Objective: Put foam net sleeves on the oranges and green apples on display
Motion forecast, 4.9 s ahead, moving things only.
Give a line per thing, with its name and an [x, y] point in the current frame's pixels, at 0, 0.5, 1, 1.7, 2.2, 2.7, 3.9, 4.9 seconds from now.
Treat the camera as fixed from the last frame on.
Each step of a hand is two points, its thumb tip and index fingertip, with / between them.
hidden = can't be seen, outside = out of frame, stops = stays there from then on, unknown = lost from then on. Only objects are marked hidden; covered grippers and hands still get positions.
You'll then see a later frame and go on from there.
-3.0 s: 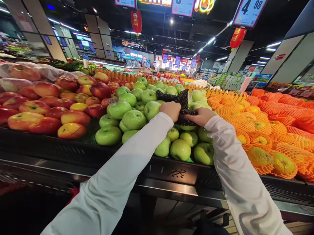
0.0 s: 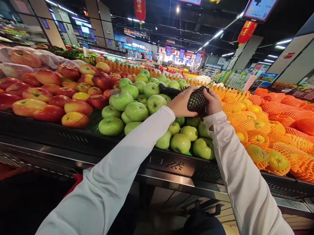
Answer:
black foam net sleeve: [198, 101] [196, 89] [194, 92] [222, 87] [190, 114] [188, 117] stops
green apple: [197, 102] [194, 93] [193, 93] [221, 88] [189, 116] [188, 118] stops
black foam net sleeve: [171, 92] [171, 92] [171, 92] [171, 92] [175, 64] [179, 71] [201, 91] [193, 92]
black foam net sleeve: [165, 90] [165, 90] [165, 90] [165, 90] [174, 56] [178, 63] [193, 81] [186, 67]
left hand: [196, 114]/[202, 90] [198, 95]/[192, 79] [193, 88]/[194, 75] [188, 110]/[185, 109] [184, 90]/[187, 68] [189, 90]/[191, 73] [191, 96]/[196, 95] [192, 94]/[191, 96]
right hand: [200, 84]/[198, 89] [218, 79]/[200, 84] [195, 92]/[194, 84] [228, 85]/[234, 87] [187, 110]/[193, 102] [191, 104]/[192, 95] [219, 82]/[218, 84] [205, 79]/[198, 88]

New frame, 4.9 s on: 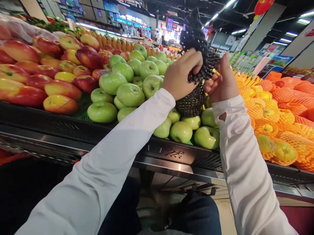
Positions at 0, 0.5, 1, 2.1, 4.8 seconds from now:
black foam net sleeve: [204, 62] [250, 92] [221, 104] [208, 92] [211, 67]
green apple: hidden hidden hidden [193, 55] [202, 69]
black foam net sleeve: [193, 33] [175, 75] [175, 75] hidden hidden
left hand: [198, 73]/[197, 76] [203, 95]/[200, 96] [204, 94]/[200, 95] [204, 70]/[197, 29] [197, 48]/[195, 60]
right hand: [218, 49]/[206, 65] [229, 71]/[230, 86] [206, 98]/[216, 99] [214, 71]/[217, 68] unknown

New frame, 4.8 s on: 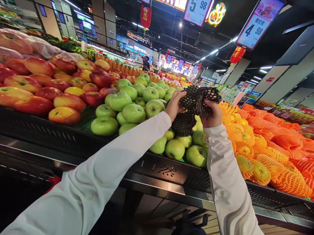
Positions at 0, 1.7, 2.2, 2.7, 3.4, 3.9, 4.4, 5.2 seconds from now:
black foam net sleeve: [198, 101] [193, 111] [190, 111] [197, 105] [206, 97] [196, 96] [197, 100] [190, 89]
green apple: [192, 101] [193, 111] [191, 110] [196, 105] [204, 98] [194, 96] [195, 100] [188, 93]
left hand: [189, 87]/[187, 93] [195, 87]/[189, 95] [189, 82]/[182, 93] unknown

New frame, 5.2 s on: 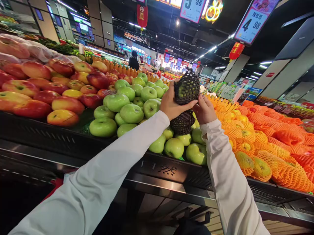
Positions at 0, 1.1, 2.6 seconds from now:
black foam net sleeve: [187, 87] [207, 94] [213, 114]
green apple: [185, 91] [206, 95] [212, 115]
left hand: [194, 103]/[184, 79] [191, 93]/[191, 87] unknown
right hand: [199, 95]/[196, 98] [194, 101]/[212, 95] [209, 106]/[222, 113]

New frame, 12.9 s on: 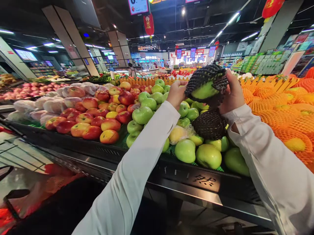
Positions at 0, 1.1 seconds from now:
black foam net sleeve: [208, 84] [213, 95]
green apple: [205, 89] [206, 101]
left hand: [194, 72]/[191, 83] [215, 92]/[213, 97]
right hand: [222, 70]/[206, 80] [217, 76]/[215, 85]

